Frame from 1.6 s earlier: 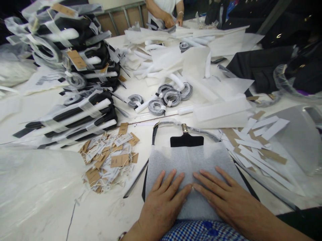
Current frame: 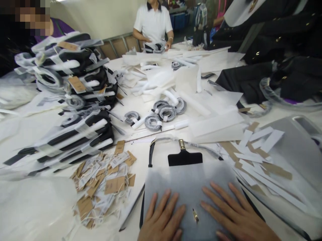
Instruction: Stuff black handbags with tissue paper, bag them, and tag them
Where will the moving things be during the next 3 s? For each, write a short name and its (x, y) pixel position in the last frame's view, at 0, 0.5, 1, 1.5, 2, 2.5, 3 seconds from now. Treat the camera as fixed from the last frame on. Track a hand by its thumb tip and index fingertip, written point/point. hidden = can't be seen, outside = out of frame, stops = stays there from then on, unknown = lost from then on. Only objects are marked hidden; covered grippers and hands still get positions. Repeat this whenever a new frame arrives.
black handbag: (191, 201) (189, 194) (189, 194) (189, 195) (192, 200) (198, 211) (196, 219)
white tissue paper sheet: (191, 203) (189, 195) (191, 198) (189, 197) (192, 205) (203, 219) (203, 236)
left hand: (177, 223)/(184, 207) (179, 194)/(172, 174) (177, 184)/(177, 181) (176, 177)/(176, 168) (197, 240)/(194, 194) outside/(197, 203) outside/(195, 207)
right hand: (217, 218)/(202, 205) (206, 184)/(198, 175) (209, 180)/(200, 175) (202, 174)/(193, 173) (207, 213)/(198, 184) (184, 157)/(180, 149) (212, 212)/(189, 209)

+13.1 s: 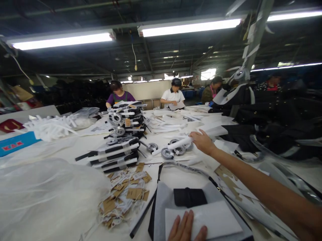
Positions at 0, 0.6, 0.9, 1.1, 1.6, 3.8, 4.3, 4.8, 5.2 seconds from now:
black handbag: (196, 211) (196, 217) (198, 218) (197, 218) (198, 217) hidden (194, 214) (193, 213) (189, 205)
white rectangular foam pad: (202, 220) (200, 216) (200, 216) (198, 215) (197, 221) hidden (189, 215) (187, 211) (177, 205)
white foam tube: (181, 143) outside outside outside outside (229, 238) (229, 238) (222, 227) (207, 212)
thin white paper strip: hidden hidden hidden hidden hidden (301, 238) outside outside outside
left hand: (199, 231)/(205, 226) outside/(205, 223) outside/(205, 223) outside/(204, 225) outside/(207, 230) unknown
right hand: (192, 141)/(188, 137) outside outside outside outside/(225, 231) (311, 234)/(302, 233) outside outside/(261, 239) outside

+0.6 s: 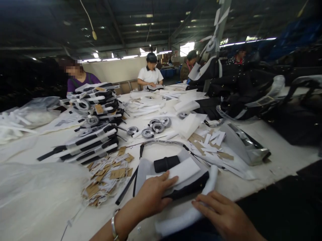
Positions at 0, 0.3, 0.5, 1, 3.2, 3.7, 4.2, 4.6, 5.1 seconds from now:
black handbag: (171, 175) (172, 176) (171, 176) (172, 175) hidden (169, 174) (168, 174) (164, 169) (162, 169)
white tissue paper sheet: (146, 173) (146, 173) (145, 172) (146, 172) hidden (145, 170) (144, 171) (138, 173) (137, 172)
white rectangular foam pad: (174, 174) (174, 174) (173, 174) (172, 178) hidden (165, 176) (164, 174) (154, 172) (153, 171)
white foam tube: (195, 211) (195, 191) (194, 191) (189, 189) (194, 182) (194, 182) (190, 177) (178, 170) (177, 171)
thin white paper strip: hidden hidden hidden hidden (238, 168) (256, 170) (219, 199) (186, 205) (175, 204)
left hand: (168, 201)/(177, 177) (177, 209)/(177, 178) (168, 202)/(177, 179) (165, 197)/(179, 182) unknown
right hand: (209, 209)/(194, 203) (186, 205)/(178, 199) (188, 209)/(178, 203) (200, 183)/(190, 178) (243, 164)/(239, 165) (270, 169)/(259, 165) (213, 193)/(215, 176) (191, 212)/(185, 205) (180, 203)/(173, 186)

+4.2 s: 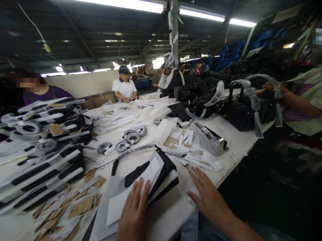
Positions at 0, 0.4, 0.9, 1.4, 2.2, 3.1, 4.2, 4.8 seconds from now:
black handbag: (141, 187) (135, 184) (133, 185) (140, 188) (136, 200) stops
white tissue paper sheet: (111, 194) (100, 199) (100, 197) (110, 193) (107, 205) (106, 207) (108, 206) (108, 204)
white rectangular foam pad: (136, 189) (122, 191) (122, 190) (136, 190) (138, 205) stops
white foam tube: (164, 183) (150, 180) (150, 182) (166, 189) hidden hidden hidden hidden
thin white paper strip: (194, 197) (161, 217) (151, 222) (176, 156) (152, 162) (143, 162) (157, 188) (147, 162)
left hand: (140, 203)/(147, 184) (134, 198)/(131, 181) (132, 200)/(129, 183) (139, 203)/(148, 187) (150, 214)/(154, 201) (149, 215)/(154, 201) (150, 212)/(151, 203) (151, 208)/(153, 198)
right hand: (188, 193)/(188, 175) (166, 224)/(161, 219) (157, 218)/(148, 200) (173, 152)/(170, 151) (145, 161)/(146, 156) (142, 158)/(139, 149) (150, 179)/(145, 176) (142, 159)/(140, 160)

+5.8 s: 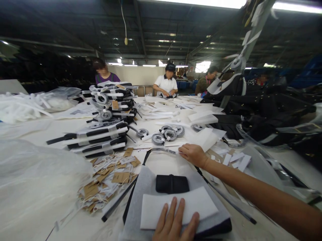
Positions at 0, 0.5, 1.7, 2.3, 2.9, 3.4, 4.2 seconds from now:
thin white paper strip: (185, 159) (184, 156) (202, 196) (211, 208) (208, 208) (203, 204) (206, 205)
left hand: (192, 221)/(199, 213) (188, 223)/(197, 214) (188, 229)/(198, 215) (190, 236)/(199, 217) (196, 239)/(209, 231) (199, 239)/(209, 230) outside/(211, 234)
right hand: (180, 153)/(180, 153) (179, 149)/(180, 149) (206, 193)/(204, 195) (217, 227)/(209, 225) (214, 196)/(205, 194) (196, 180)/(190, 177) (194, 187)/(189, 189)

